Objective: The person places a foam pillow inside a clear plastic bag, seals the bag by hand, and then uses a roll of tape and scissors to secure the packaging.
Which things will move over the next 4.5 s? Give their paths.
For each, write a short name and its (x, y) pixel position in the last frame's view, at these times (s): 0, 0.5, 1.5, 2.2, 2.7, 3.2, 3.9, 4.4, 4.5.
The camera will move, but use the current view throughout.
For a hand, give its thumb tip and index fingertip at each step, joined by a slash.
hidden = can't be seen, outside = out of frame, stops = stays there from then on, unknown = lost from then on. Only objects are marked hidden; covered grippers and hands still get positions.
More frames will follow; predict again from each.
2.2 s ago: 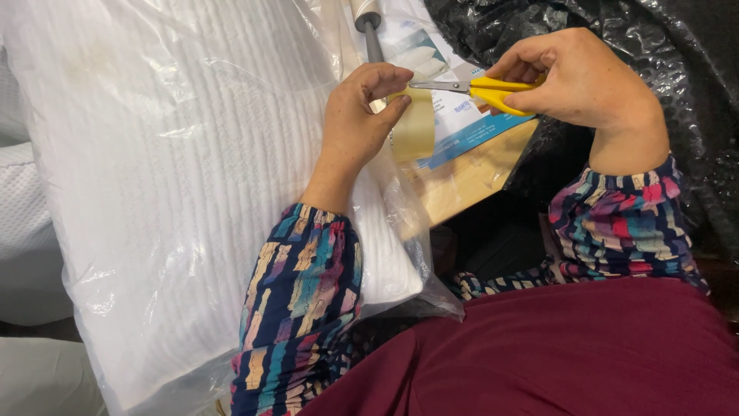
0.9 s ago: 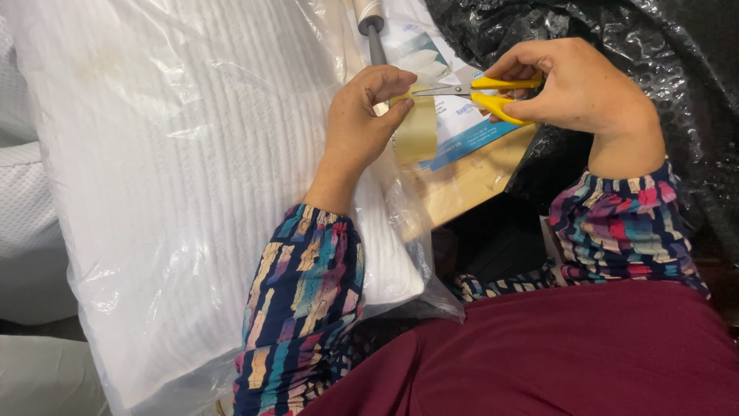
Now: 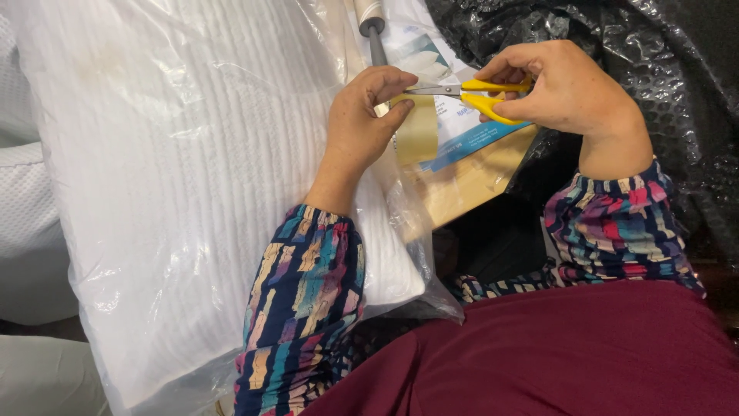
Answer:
yellow-handled scissors: (471, 94) (467, 95) (458, 92) (453, 107) (475, 109) stops
left hand: (408, 104)/(412, 81) (407, 104)/(414, 80) (407, 104)/(414, 78) (408, 100)/(400, 52) (410, 96)/(400, 49) (425, 109)/(404, 38) (426, 110)/(403, 33) (402, 86)/(384, 32) (401, 85)/(381, 31)
right hand: (487, 109)/(475, 82) (482, 108)/(468, 84) (472, 107)/(461, 86) (463, 119)/(463, 102) (428, 96)/(419, 89) (427, 91)/(422, 92) (427, 73)/(433, 78) (431, 72)/(416, 76) (447, 58)/(439, 58)

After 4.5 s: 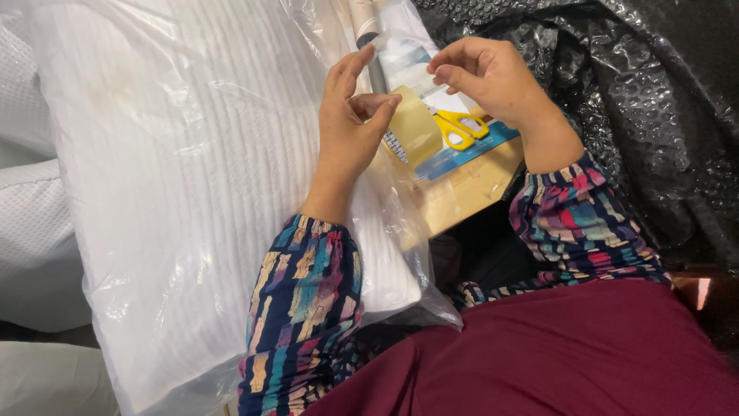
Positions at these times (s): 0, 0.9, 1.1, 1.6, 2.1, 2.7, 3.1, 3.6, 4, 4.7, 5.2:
roll of clear packing tape: (409, 127) (409, 127) (409, 127) (409, 127) (408, 125) (431, 69) (428, 77) stops
white pillow in clear plastic bag: (210, 187) (210, 187) (210, 187) (210, 187) (210, 187) (210, 187) (210, 187) (210, 187) (210, 187) (220, 199) (237, 182)
strip of clear tape: hidden hidden hidden hidden hidden (383, 76) (424, 67) (426, 88) (392, 132) hidden hidden
left hand: (394, 97)/(372, 48) (394, 96)/(370, 46) (395, 96)/(370, 46) (395, 96)/(370, 44) (394, 95)/(369, 42) (389, 82)/(364, 31) (405, 83)/(401, 48) (415, 128)/(425, 102) (354, 237)/(361, 230) (126, 272)/(72, 237) (165, 279)/(102, 254)
right hand: (438, 71)/(430, 70) (451, 76)/(454, 81) (458, 65)/(454, 72) (410, 87)/(422, 88) (425, 127)/(423, 92) (436, 97)/(425, 64) (453, 46)/(435, 7) (441, 73)/(460, 30) (408, 106)/(423, 86) (296, 48)/(294, 29) (287, 13)/(293, 7)

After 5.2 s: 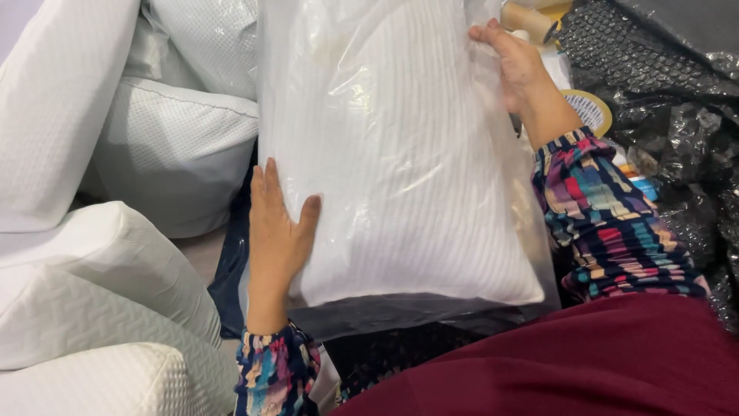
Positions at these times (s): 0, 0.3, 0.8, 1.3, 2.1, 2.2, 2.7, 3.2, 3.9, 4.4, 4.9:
white pillow in clear plastic bag: (387, 144) (420, 146) (421, 157) (424, 157) (418, 152) (418, 152) (417, 145) (419, 128) (421, 162) (415, 167) (414, 169)
left hand: (315, 195)/(267, 161) (372, 228)/(322, 171) (398, 280)/(343, 220) (362, 285)/(330, 224) (290, 141)/(283, 130) (276, 130)/(291, 129) (303, 127)/(290, 102) (302, 139)/(268, 95) (457, 276)/(445, 224) (463, 301)/(476, 275) (447, 310)/(468, 285)
right hand: (474, 30)/(472, 29) outside (509, 240)/(506, 174) (537, 233)/(514, 156) (496, 25)/(501, 1) (500, 15)/(507, 8) (495, 21)/outside (530, 42)/outside (492, 197)/(489, 130) (498, 285)/(491, 254) (495, 271)/(491, 249)

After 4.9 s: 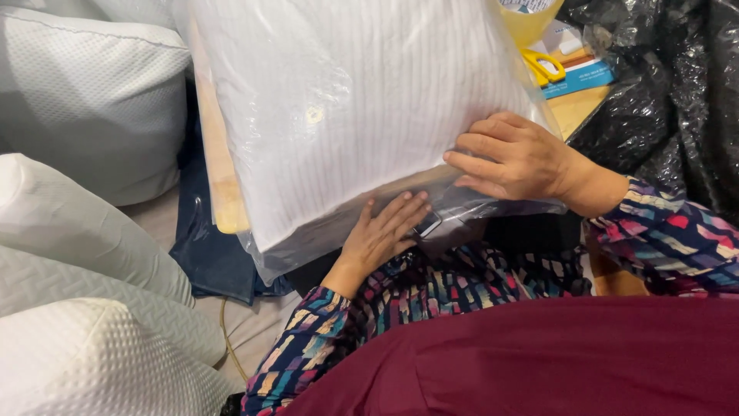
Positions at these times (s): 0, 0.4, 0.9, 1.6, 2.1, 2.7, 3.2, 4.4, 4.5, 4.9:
white pillow in clear plastic bag: (360, 81) (363, 82) (363, 80) (365, 79) (365, 80) (366, 74) (373, 76) (372, 69) (372, 67) (382, 58)
strip of clear tape: hidden hidden (560, 229) (571, 219) (579, 215) (604, 184) hidden hidden hidden (664, 192)
left hand: (415, 236)/(433, 205) (412, 233)/(426, 224) (405, 225)/(410, 223) (395, 253)/(410, 260) (389, 255)/(414, 250) (391, 252)/(411, 237) (394, 258)/(409, 255) (364, 167)/(367, 165) stops
right hand: (454, 179)/(449, 156) (481, 211)/(477, 184) (556, 204)/(529, 198) (583, 197)/(558, 186) (584, 197)/(553, 181) (618, 169)/(590, 151) (410, 239)/(366, 215) (608, 260)/(583, 241) (579, 261)/(563, 244) (670, 161)/(619, 151)

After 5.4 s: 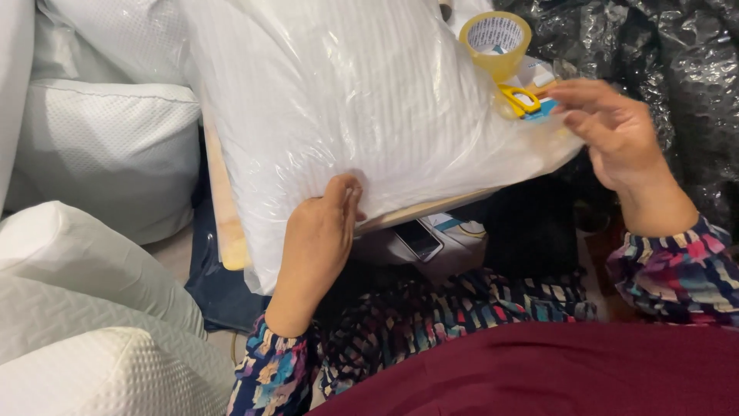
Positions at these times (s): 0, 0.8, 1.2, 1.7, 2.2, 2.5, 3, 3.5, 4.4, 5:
white pillow in clear plastic bag: (352, 102) (343, 99) (335, 99) (335, 95) (331, 95) (325, 96) (332, 97) (329, 102) (330, 107) (320, 112)
strip of clear tape: (529, 216) (360, 222) (356, 211) hidden hidden hidden hidden (321, 190) (319, 194) (286, 282)
left hand: (356, 196)/(356, 187) (352, 198)/(340, 161) (361, 213)/(333, 185) (338, 192)/(326, 188) (339, 188)/(327, 189) (340, 188)/(327, 190) (339, 190)/(325, 191) (344, 209)/(318, 193) (281, 297)/(285, 290) (186, 263)/(208, 251)
right hand: (564, 120)/(559, 99) (369, 203)/(337, 195) (364, 197)/(334, 186) (368, 197)/(340, 174) (362, 185)/(339, 167) (374, 161)/(343, 139) (368, 192)/(347, 165) (332, 174)/(318, 169) (319, 178)/(314, 184) (289, 273)/(289, 226)

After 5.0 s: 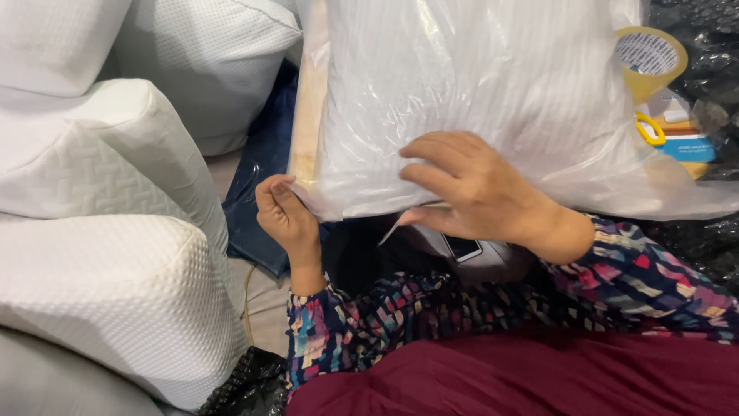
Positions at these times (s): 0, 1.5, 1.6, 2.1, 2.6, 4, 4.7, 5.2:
white pillow in clear plastic bag: (473, 72) (463, 67) (463, 66) (465, 70) (462, 67) (461, 67) (458, 67) (455, 66)
strip of clear tape: (389, 232) (371, 167) (374, 166) (387, 153) (385, 208) (357, 174) (349, 160) (342, 163)
left hand: (275, 185)/(292, 181) (338, 230)/(340, 225) (329, 227)/(329, 230) (270, 212)/(278, 227) (287, 186)/(291, 191) (340, 181)/(320, 182) (337, 163)/(317, 164) (337, 161)/(318, 168)
right hand: (397, 224)/(409, 177) (380, 147)/(376, 134) (383, 143)/(377, 133) (394, 128)/(383, 123) (382, 182)/(363, 175) (372, 163)/(366, 161) (367, 150)/(359, 146) (360, 160)/(358, 157)

